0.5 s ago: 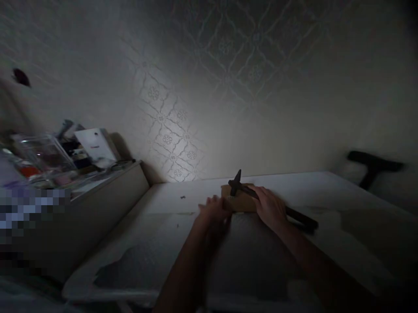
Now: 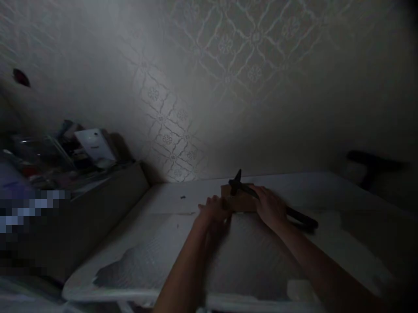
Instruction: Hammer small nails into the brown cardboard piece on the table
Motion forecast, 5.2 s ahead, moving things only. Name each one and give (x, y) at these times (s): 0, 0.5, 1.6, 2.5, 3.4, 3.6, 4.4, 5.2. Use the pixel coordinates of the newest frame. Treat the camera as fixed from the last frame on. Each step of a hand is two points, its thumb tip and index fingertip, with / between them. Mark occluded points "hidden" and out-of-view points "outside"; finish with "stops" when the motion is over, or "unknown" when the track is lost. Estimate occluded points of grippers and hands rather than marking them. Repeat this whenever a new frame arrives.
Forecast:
black hammer: (266, 200) (266, 200) (267, 201) (289, 207) stops
small nail: hidden hidden hidden hidden hidden hidden (188, 193) (218, 188)
right hand: (258, 199)/(248, 189) (259, 198)/(248, 189) (259, 199)/(250, 189) (276, 199)/(271, 193) (266, 195)/(262, 191) (265, 196)/(261, 193) (263, 197)/(259, 195) (256, 201)/(250, 196)

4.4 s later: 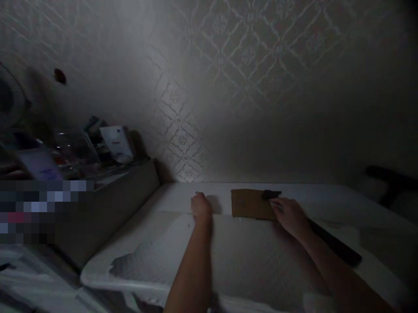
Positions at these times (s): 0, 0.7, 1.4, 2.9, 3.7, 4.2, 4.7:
black hammer: (302, 217) (302, 217) (302, 217) (305, 222) (302, 214) (286, 210) (286, 211)
small nail: (198, 194) (229, 192) (244, 202) stops
left hand: (201, 200)/(204, 198) (228, 194)/(228, 191) (243, 201)/(243, 199) (245, 205)/(247, 203) (240, 210)/(247, 201) (243, 204)/(247, 199) (243, 197)/(246, 199)
right hand: (275, 205)/(270, 202) (267, 208)/(261, 203) (257, 216)/(249, 208) (283, 209)/(281, 200) (287, 209)/(283, 203) (274, 207)/(267, 200) (273, 208)/(266, 200)

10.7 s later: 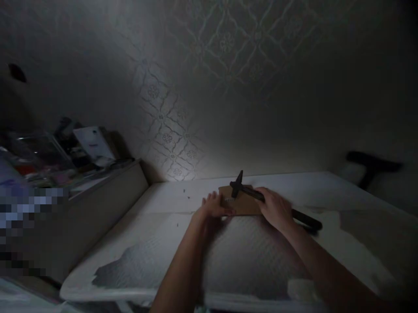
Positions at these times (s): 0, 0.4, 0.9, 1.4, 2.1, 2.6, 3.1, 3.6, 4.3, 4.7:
black hammer: (270, 203) (270, 203) (270, 202) (270, 202) (269, 201) (269, 201) (270, 201) (281, 203) (288, 208) (288, 208)
right hand: (260, 200)/(254, 192) (260, 199)/(255, 192) (260, 199)/(254, 192) (260, 199)/(254, 192) (259, 200)/(253, 193) (260, 199)/(254, 191) (260, 199)/(254, 192) (265, 199)/(261, 194) (272, 200)/(270, 196) (273, 201)/(270, 196)

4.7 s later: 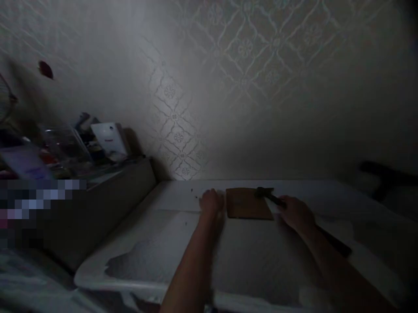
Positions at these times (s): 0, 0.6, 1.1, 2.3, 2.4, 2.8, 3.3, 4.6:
small nail: (197, 197) (195, 196) (194, 194) (242, 194) (243, 195) (245, 198) stops
right hand: (281, 206)/(278, 201) (280, 201)/(279, 197) (270, 200)/(266, 197) (256, 211)/(249, 205) (255, 211)/(249, 205) (255, 211)/(249, 206) (255, 211)/(249, 206) (281, 205)/(281, 204)

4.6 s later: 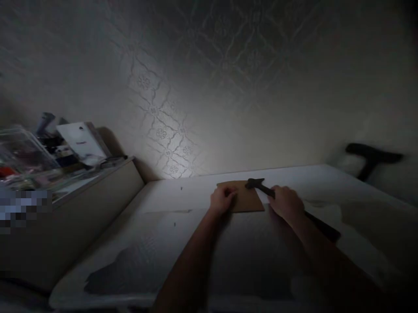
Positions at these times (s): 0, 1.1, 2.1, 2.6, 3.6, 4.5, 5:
black hammer: (287, 204) (271, 197) (272, 197) (273, 195) stops
left hand: (234, 193)/(235, 192) (238, 211)/(219, 190) stops
right hand: (272, 195)/(271, 194) (260, 194)/(255, 188) stops

